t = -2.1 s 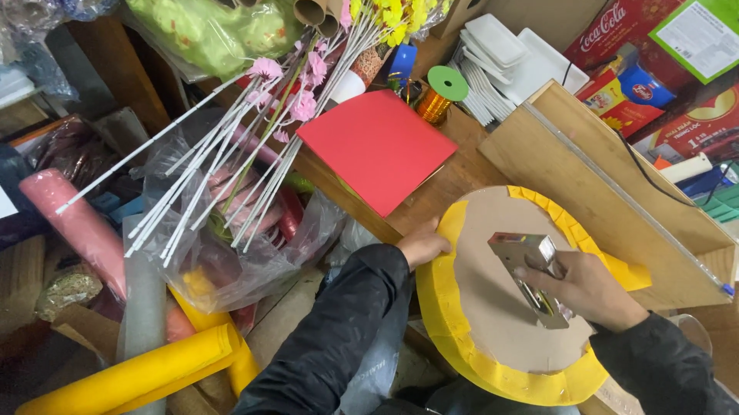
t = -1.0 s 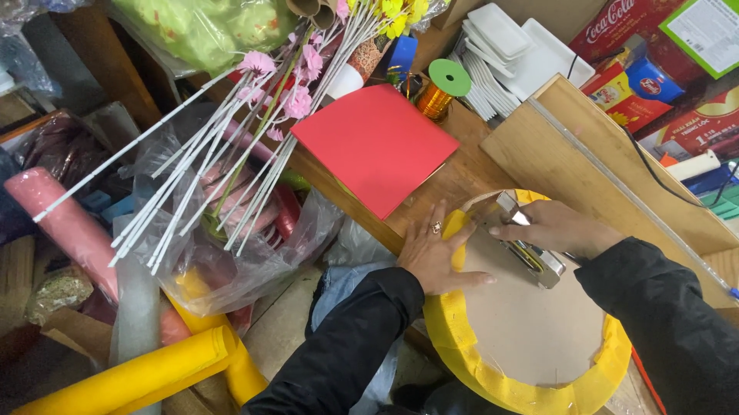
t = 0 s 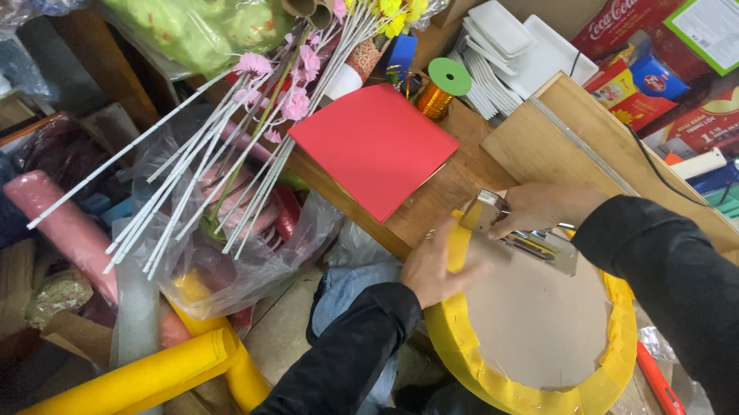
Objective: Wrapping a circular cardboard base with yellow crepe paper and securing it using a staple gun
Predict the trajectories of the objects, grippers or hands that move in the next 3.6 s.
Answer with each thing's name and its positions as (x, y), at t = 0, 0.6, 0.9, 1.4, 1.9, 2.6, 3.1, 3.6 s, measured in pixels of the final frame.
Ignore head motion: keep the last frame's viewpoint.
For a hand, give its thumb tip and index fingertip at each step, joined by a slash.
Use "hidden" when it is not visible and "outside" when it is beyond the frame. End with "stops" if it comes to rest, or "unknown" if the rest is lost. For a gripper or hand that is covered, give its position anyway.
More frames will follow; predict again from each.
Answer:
round cardboard base with yellow wrapped rim: (530, 304) (530, 305) (529, 305) (534, 309) (539, 312) (539, 314) (540, 315) (534, 312)
metal staple gun: (522, 234) (523, 241) (517, 252) (521, 243) (580, 298) (577, 332) (577, 336) (543, 323)
left hand: (476, 260)/(458, 220) (456, 250)/(454, 211) (458, 251)/(455, 214) (461, 251)/(456, 214) (442, 271)/(449, 244) (447, 266)/(456, 257) (446, 275)/(454, 259) (445, 275)/(453, 257)
right hand: (482, 240)/(514, 235) (489, 238)/(531, 241) (484, 245)/(517, 246) (478, 244)/(512, 244) (529, 264)/(533, 262) (506, 284)/(529, 295) (488, 282)/(520, 293) (482, 291)/(516, 303)

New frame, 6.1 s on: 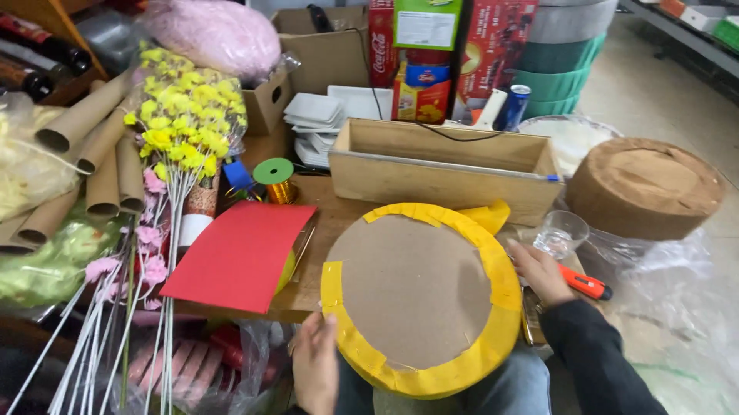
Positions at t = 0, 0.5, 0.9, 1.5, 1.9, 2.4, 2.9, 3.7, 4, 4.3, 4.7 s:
round cardboard base with yellow wrapped rim: (419, 297) (415, 296) (435, 313) (402, 340) (378, 332) (382, 327) (382, 340) (399, 411) (402, 395) (416, 385) (419, 384)
metal staple gun: (530, 305) (546, 308) stops
yellow crepe paper sheet: (487, 216) (487, 216) (487, 216) (487, 216) (467, 230) (452, 212) (475, 148) (398, 353) (401, 366) (423, 371) (428, 371)
yellow crepe paper sheet: hidden hidden hidden (482, 256) (472, 237) (450, 226) (469, 266) stops
left hand: (334, 320)/(326, 314) (277, 293)/(311, 283) (309, 167)/(351, 168) (366, 188)/(403, 209) (351, 192)/(393, 212) (354, 196)/(392, 214) (318, 199)/(365, 214) (312, 302)/(333, 224) (342, 296)/(340, 230) (348, 292)/(348, 232) (354, 290)/(351, 231)
right hand: (508, 243)/(503, 251) (516, 294)/(528, 273) unknown

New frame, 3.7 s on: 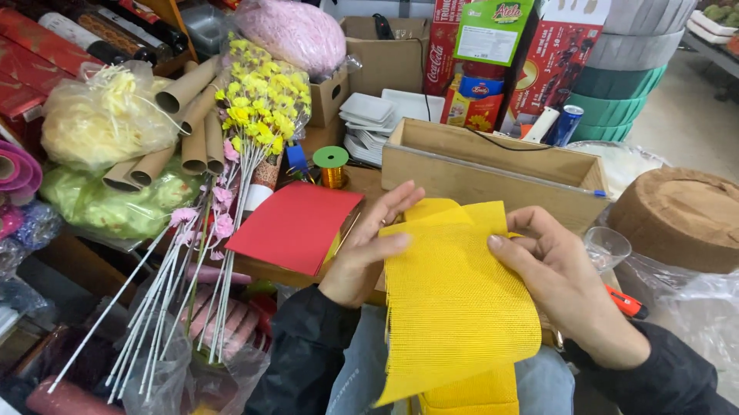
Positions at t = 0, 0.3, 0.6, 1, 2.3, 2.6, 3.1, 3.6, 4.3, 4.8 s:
round cardboard base with yellow wrapped rim: (460, 334) (461, 326) (473, 320) (474, 323) (444, 327) (440, 331) (441, 296) (440, 295) (460, 286) (461, 286)
yellow crepe paper sheet: (456, 300) (458, 305) (477, 306) (488, 310) (401, 324) (389, 343) (466, 261) (463, 258) (516, 237) (538, 239)
left hand: (402, 234)/(415, 185) (420, 239)/(420, 191) (425, 237)/(426, 194) (434, 234)/(428, 194) (424, 259)/(433, 239) (421, 258)/(431, 241) (399, 247)/(403, 247) (399, 249)/(398, 251) (434, 310)/(425, 249) (458, 335)/(445, 268)
right hand: (492, 239)/(494, 235) (513, 269)/(516, 206) (546, 311)/(531, 288) (499, 263)/(502, 212) (476, 315)/(483, 301) (466, 316)/(475, 301) (433, 313)/(434, 303) (433, 319)/(438, 304) (413, 331)/(425, 310) (416, 338)/(426, 318)

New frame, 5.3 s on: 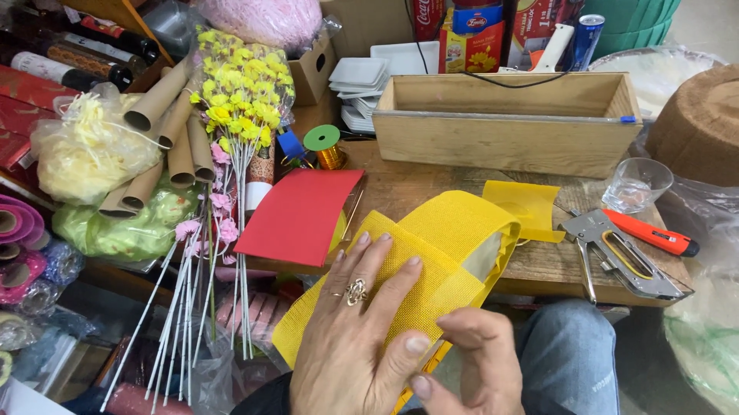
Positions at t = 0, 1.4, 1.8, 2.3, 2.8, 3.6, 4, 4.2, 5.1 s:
round cardboard base with yellow wrapped rim: (439, 277) (447, 262) (430, 289) (422, 295) (421, 293) (430, 296) (402, 294) (416, 287) (405, 307)
metal staple gun: (620, 256) (620, 256) (620, 256) (620, 256) (620, 256) (620, 256) (620, 256) (620, 256) (456, 312)
yellow crepe paper sheet: (393, 294) (382, 269) (386, 281) (380, 261) (379, 259) (378, 259) (367, 271) (353, 275) (354, 273)
left hand: (420, 335)/(416, 263) (429, 278)/(411, 264) (425, 275)/(403, 242) (415, 267)/(388, 214) (401, 276)/(384, 218) (393, 280)/(393, 217) (376, 298)/(358, 230) (365, 293)/(346, 226) (368, 285)/(348, 220)
right hand: (414, 377)/(442, 324) (447, 277)/(458, 290) (442, 274)/(447, 289) (433, 260)/(434, 277) (425, 267)/(428, 278) (437, 238)/(413, 232) (443, 249)/(440, 224) (552, 242)/(571, 232) (459, 356)/(454, 311)

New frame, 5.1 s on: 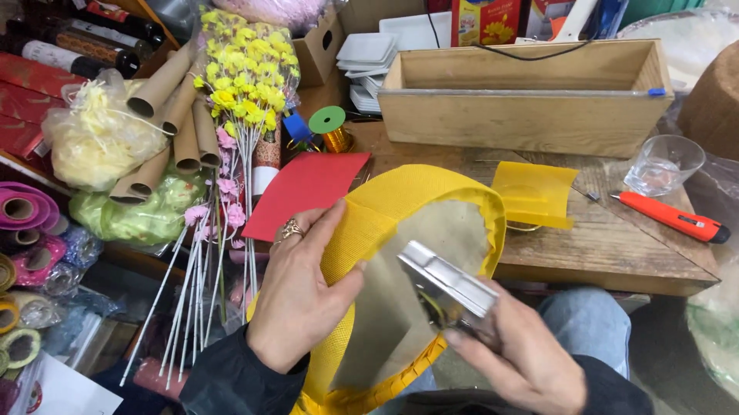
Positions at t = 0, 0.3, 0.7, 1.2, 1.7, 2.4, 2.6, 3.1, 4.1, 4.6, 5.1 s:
round cardboard base with yellow wrapped rim: (398, 288) (401, 288) (407, 290) (397, 294) (399, 292) (391, 299) (385, 299) (386, 300) (374, 299) (372, 300) (370, 290)
metal staple gun: (450, 294) (434, 281) (437, 283) (412, 305) (402, 300) (403, 289) (405, 299) (384, 308) (373, 333) (361, 316) (545, 224)
yellow crepe paper sheet: (346, 254) (351, 255) (357, 260) (335, 260) (345, 254) (332, 266) (328, 255) (331, 252) (310, 262) (310, 258) (299, 255)
left hand: (361, 266)/(341, 200) (365, 271)/(344, 202) (373, 279)/(353, 211) (354, 285)/(340, 200) (349, 287)/(349, 196) (344, 318)/(333, 214) (328, 310)/(311, 216) (331, 306)/(316, 218) (305, 333)/(285, 239) (307, 335)/(284, 244) (303, 327)/(270, 247)
right hand: (453, 339)/(451, 294) (433, 313)/(442, 286) (412, 305)/(419, 281) (414, 335)/(411, 304) (403, 326)/(400, 293) (399, 309)/(404, 276) (401, 322)/(418, 310) (387, 331)/(391, 300) (384, 359)/(384, 322) (369, 341)/(376, 301) (535, 249)/(558, 229)

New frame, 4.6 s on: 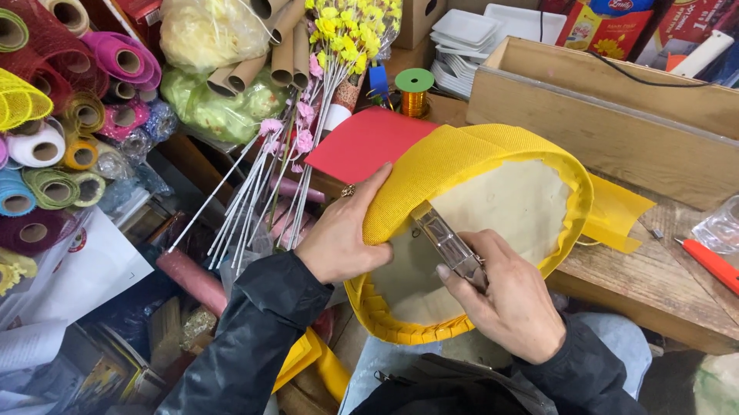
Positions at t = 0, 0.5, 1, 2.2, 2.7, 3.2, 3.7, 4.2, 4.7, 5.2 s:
round cardboard base with yellow wrapped rim: (468, 234) (458, 229) (459, 240) (468, 413) (488, 414) (489, 406) stops
metal staple gun: (450, 246) (624, 235) (660, 265) stops
yellow crepe paper sheet: (412, 182) (395, 179) (400, 196) (497, 327) (526, 311) (538, 294) (513, 324) (509, 310) (510, 300) (510, 304)
left hand: (388, 249)/(389, 163) (382, 243)/(368, 164) (397, 265)/(365, 185) (439, 392)/(450, 343) (470, 378)/(493, 353) (480, 351)/(497, 342) (456, 378)/(472, 384) (447, 357)/(451, 362) (447, 366)/(434, 314) (449, 367)/(440, 354)
right hand: (444, 273)/(454, 243) (603, 256)/(632, 244) (576, 228)/(591, 214) (539, 408)/(563, 344) (566, 397)/(590, 360) (579, 366)/(607, 352) (578, 385)/(574, 397) (562, 392)/(561, 402) (564, 406)/(577, 364) (559, 398)/(571, 372)

